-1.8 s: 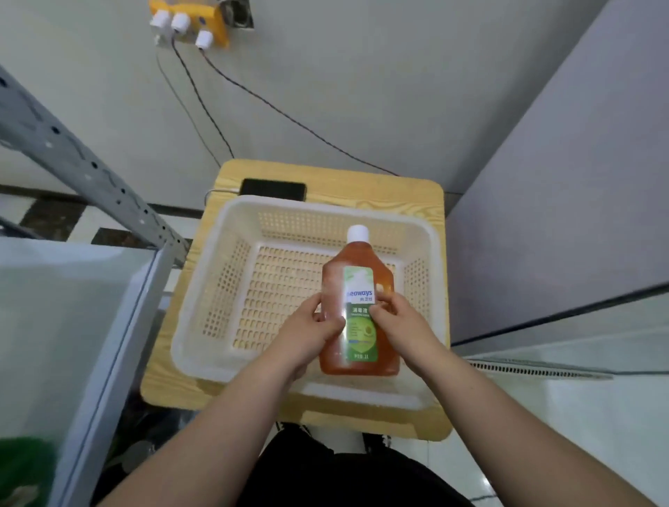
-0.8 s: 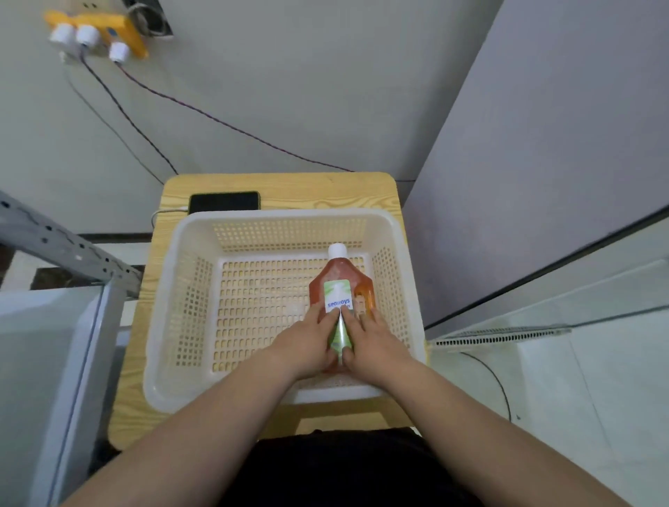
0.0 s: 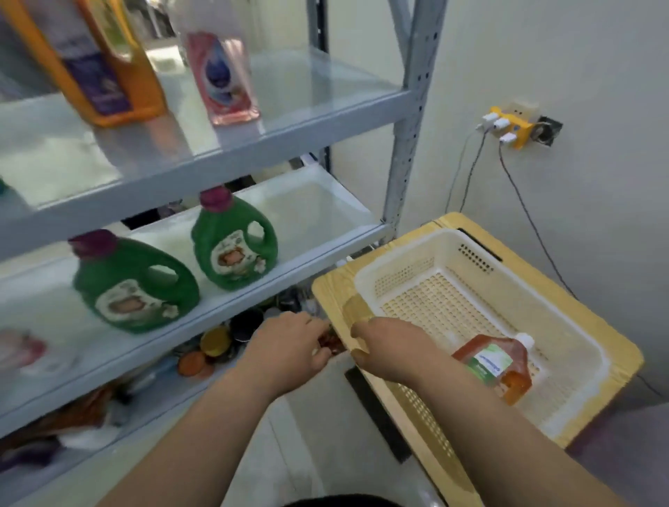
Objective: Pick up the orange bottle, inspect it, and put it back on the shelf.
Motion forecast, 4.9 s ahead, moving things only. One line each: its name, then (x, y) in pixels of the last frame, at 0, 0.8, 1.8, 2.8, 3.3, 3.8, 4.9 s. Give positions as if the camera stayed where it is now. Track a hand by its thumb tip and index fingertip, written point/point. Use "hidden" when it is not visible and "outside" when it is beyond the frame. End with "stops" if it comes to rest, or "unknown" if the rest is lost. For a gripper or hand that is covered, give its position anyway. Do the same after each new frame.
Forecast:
orange bottle with purple label: (89, 50) (89, 50) (65, 40) (150, 350) (214, 398) (251, 366) (138, 400)
left hand: (329, 345)/(323, 332) (86, 163)/(97, 152) (114, 87)/(69, 66) (148, 340)/(133, 320) (205, 369)/(247, 376) (221, 386)/(230, 390) (114, 424)/(139, 376)
right hand: (351, 343)/(351, 329) (123, 140)/(132, 133) (129, 124)/(139, 105) (154, 368)/(154, 325) (216, 353)/(218, 389) (252, 363)/(260, 315) (146, 372)/(148, 344)

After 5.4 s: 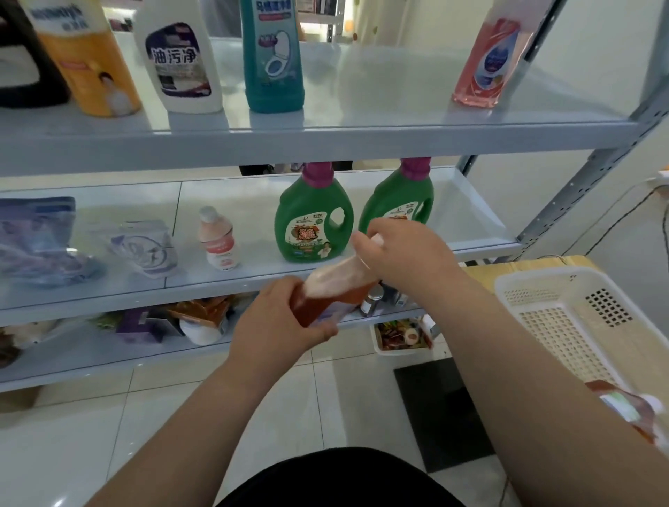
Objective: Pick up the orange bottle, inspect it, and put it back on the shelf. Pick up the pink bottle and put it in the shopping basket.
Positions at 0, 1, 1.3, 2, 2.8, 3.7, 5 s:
orange bottle with purple label: (334, 287) (312, 212) (395, 57) outside (373, 13) stops
pink bottle: (495, 49) (495, 49) (495, 49) (495, 49) (495, 49) (499, 41) (432, 295)
white cap of pink bottle: outside outside outside outside outside outside (468, 214)
left hand: (340, 325)/(311, 290) (253, 161)/(285, 177) outside/(373, 21) (396, 99)/(392, 99) (389, 112)/(383, 101) (504, 76)/(475, 39) (431, 283)/(422, 293)
right hand: (355, 230)/(371, 249) (365, 192)/(341, 196) (441, 56)/(415, 65) outside (402, 61)/(406, 58) (508, 101)/(506, 101) (441, 289)/(421, 266)

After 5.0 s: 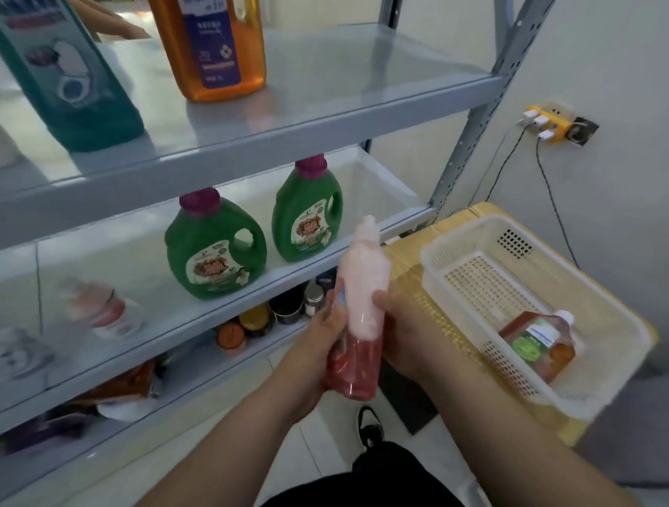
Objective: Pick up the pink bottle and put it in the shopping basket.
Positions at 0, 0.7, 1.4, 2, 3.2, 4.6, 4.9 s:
pink bottle: (360, 314) (395, 322) (431, 340) (376, 347) (313, 354) (328, 340) (325, 345)
white cap of pink bottle: (367, 229) (417, 252) (456, 272) (391, 293) (343, 333) (389, 310) (375, 324)
left hand: (354, 302)/(352, 306) (392, 365)/(383, 324) (408, 364)/(423, 356) (386, 363)/(360, 329) (323, 383)/(310, 340) (335, 371)/(321, 327) (330, 373)/(318, 330)
right hand: (365, 310)/(340, 283) (395, 313)/(392, 260) (428, 290)/(402, 303) (379, 335)/(375, 296) (340, 346)/(315, 308) (377, 322)/(368, 290) (371, 329)/(349, 305)

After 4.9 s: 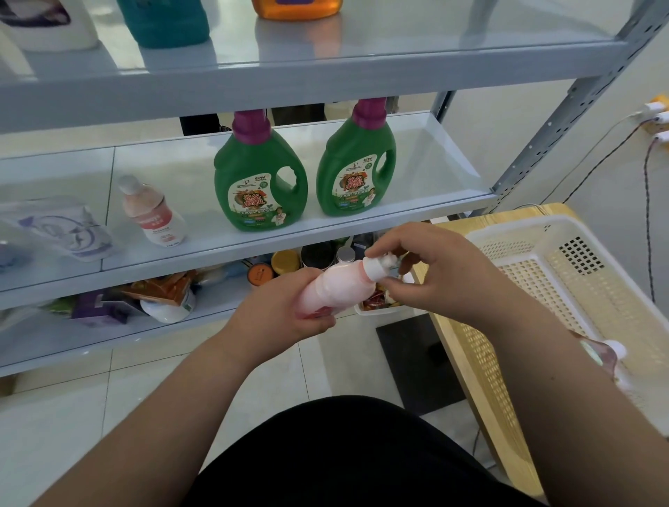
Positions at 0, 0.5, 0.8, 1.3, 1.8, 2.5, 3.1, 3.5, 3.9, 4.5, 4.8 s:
pink bottle: (334, 290) (336, 292) (338, 292) (337, 291) (339, 286) (475, 278) (542, 284) (512, 276) (514, 271) (510, 276) (510, 276)
white cap of pink bottle: (382, 268) (380, 270) (382, 270) (381, 269) (377, 262) (513, 221) (586, 264) (549, 262) (543, 260) (545, 267) (545, 267)
left hand: (333, 318)/(333, 275) (333, 320)/(331, 282) (335, 319)/(335, 282) (337, 319)/(334, 281) (341, 315)/(334, 277) (477, 262)/(480, 256) (530, 274)/(542, 266) (494, 276)/(501, 267) (494, 285)/(524, 279) (531, 303)/(513, 292) (438, 324)/(426, 304)
right hand: (382, 283)/(366, 254) (378, 293)/(363, 256) (377, 289)/(370, 263) (371, 281)/(378, 268) (372, 273)/(369, 255) (507, 282)/(504, 265) (557, 293)/(556, 288) (521, 288)/(519, 279) (526, 297)/(527, 295) (549, 324)/(545, 316) (458, 326)/(450, 312)

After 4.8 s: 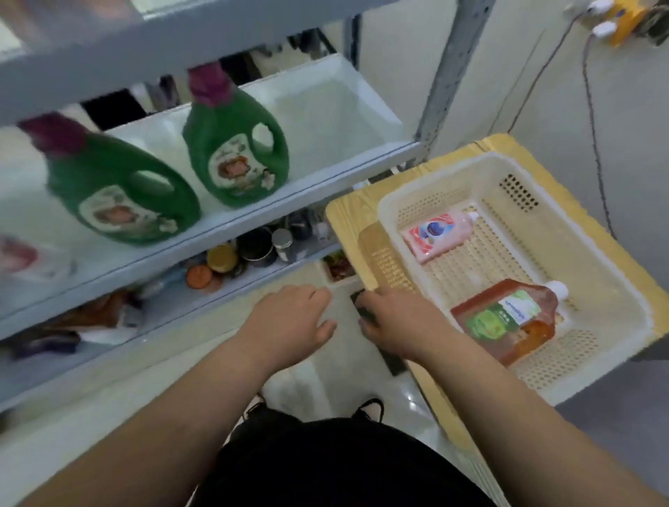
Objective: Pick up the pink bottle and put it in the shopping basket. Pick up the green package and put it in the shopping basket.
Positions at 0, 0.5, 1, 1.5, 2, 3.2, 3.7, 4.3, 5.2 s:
left hand: (334, 318)/(326, 295) outside outside outside outside outside outside outside outside
right hand: (358, 314)/(356, 298) outside outside outside outside outside outside outside outside

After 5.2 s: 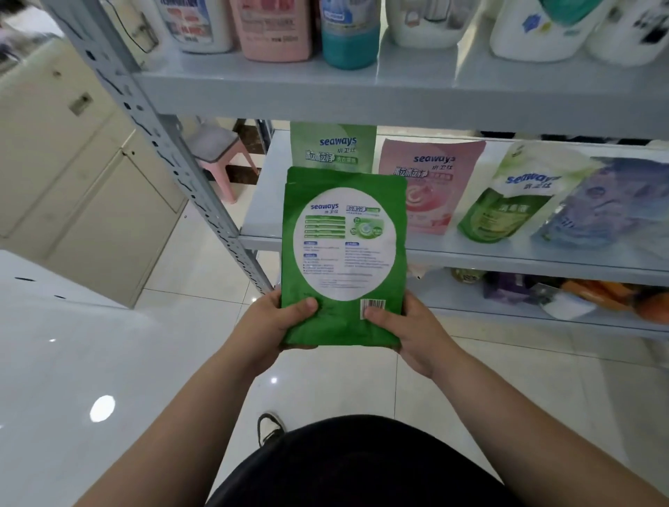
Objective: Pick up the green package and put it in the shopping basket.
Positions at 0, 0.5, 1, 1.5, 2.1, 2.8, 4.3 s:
green laundry pod pouch: (343, 258) (330, 252) (292, 244) (246, 258) (504, 334) outside outside
left hand: (316, 304)/(317, 290) (310, 280)/(322, 289) (215, 257)/(262, 273) (209, 295)/(238, 282) (447, 338)/(452, 327) outside outside
right hand: (364, 315)/(364, 285) (370, 268)/(353, 273) (303, 286)/(313, 264) (257, 301)/(273, 273) (502, 378)/(514, 367) outside outside

